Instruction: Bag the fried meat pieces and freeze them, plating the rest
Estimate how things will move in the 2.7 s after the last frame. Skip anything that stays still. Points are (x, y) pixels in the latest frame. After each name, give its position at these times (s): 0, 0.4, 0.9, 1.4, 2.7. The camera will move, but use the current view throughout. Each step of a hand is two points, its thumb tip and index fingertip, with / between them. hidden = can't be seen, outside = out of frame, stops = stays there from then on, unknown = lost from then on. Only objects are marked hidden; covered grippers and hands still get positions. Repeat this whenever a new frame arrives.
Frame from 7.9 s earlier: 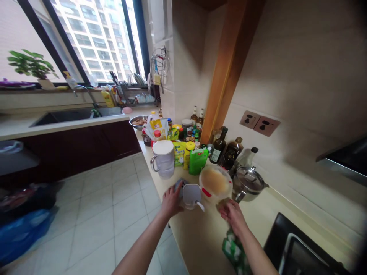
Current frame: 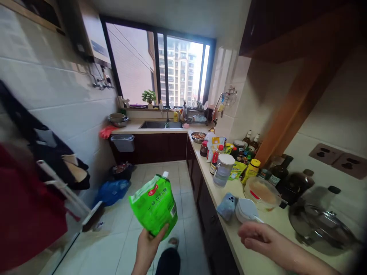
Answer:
green spouted pouch: (155, 206) (182, 157) (192, 154) (205, 159) (213, 157)
left hand: (170, 213)/(166, 211) (183, 166)/(182, 168) (192, 161)/(191, 161) (201, 164)/(202, 160) (209, 166)/(208, 163)
right hand: (242, 241)/(240, 241) (219, 150)/(220, 152) (221, 139)/(221, 140) (224, 143)/(223, 143) (243, 195)/(250, 204)

